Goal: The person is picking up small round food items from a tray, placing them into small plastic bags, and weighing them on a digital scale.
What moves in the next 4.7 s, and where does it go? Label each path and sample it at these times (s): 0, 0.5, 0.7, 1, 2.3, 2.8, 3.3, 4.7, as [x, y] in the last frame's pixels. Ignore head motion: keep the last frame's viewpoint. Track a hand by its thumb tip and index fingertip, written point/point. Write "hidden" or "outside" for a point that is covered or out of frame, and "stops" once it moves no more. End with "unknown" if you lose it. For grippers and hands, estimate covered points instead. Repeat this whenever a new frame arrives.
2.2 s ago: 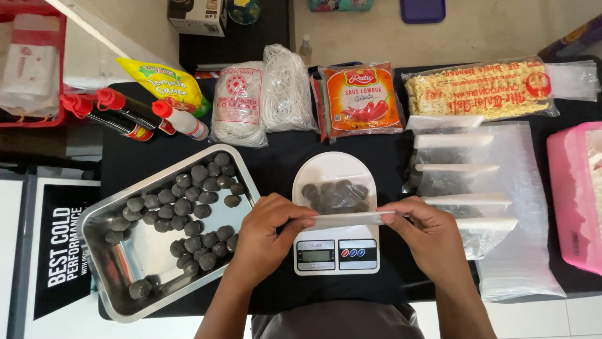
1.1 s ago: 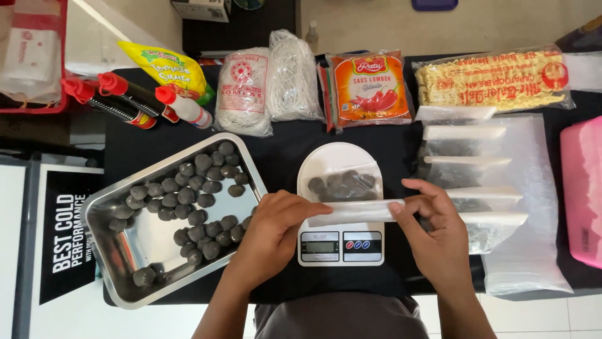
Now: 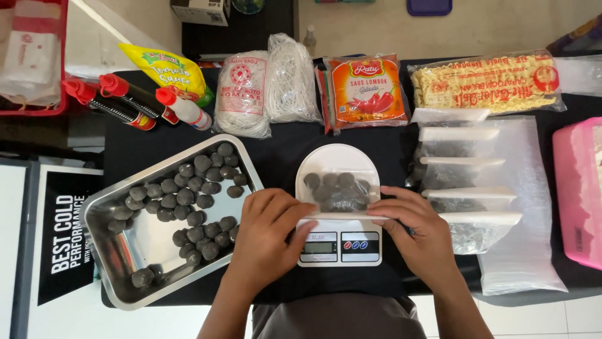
small clear plastic bag of dark round balls: [340, 197] [343, 195] [343, 196] [343, 200] [341, 205] [393, 233] [486, 275] [500, 272]
left hand: [315, 221]/[314, 208] [300, 211]/[317, 210] [306, 218]/[313, 208] [311, 234]/[319, 218] [298, 184]/[308, 185] [355, 217]/[358, 225] [448, 256]/[453, 259] [358, 192]/[354, 171]
right hand: [380, 217]/[369, 213] [387, 220]/[382, 214] [384, 218]/[380, 211] [379, 228]/[378, 221] [382, 181]/[372, 176] [433, 212]/[418, 210] [528, 265]/[513, 259] [382, 200]/[386, 181]

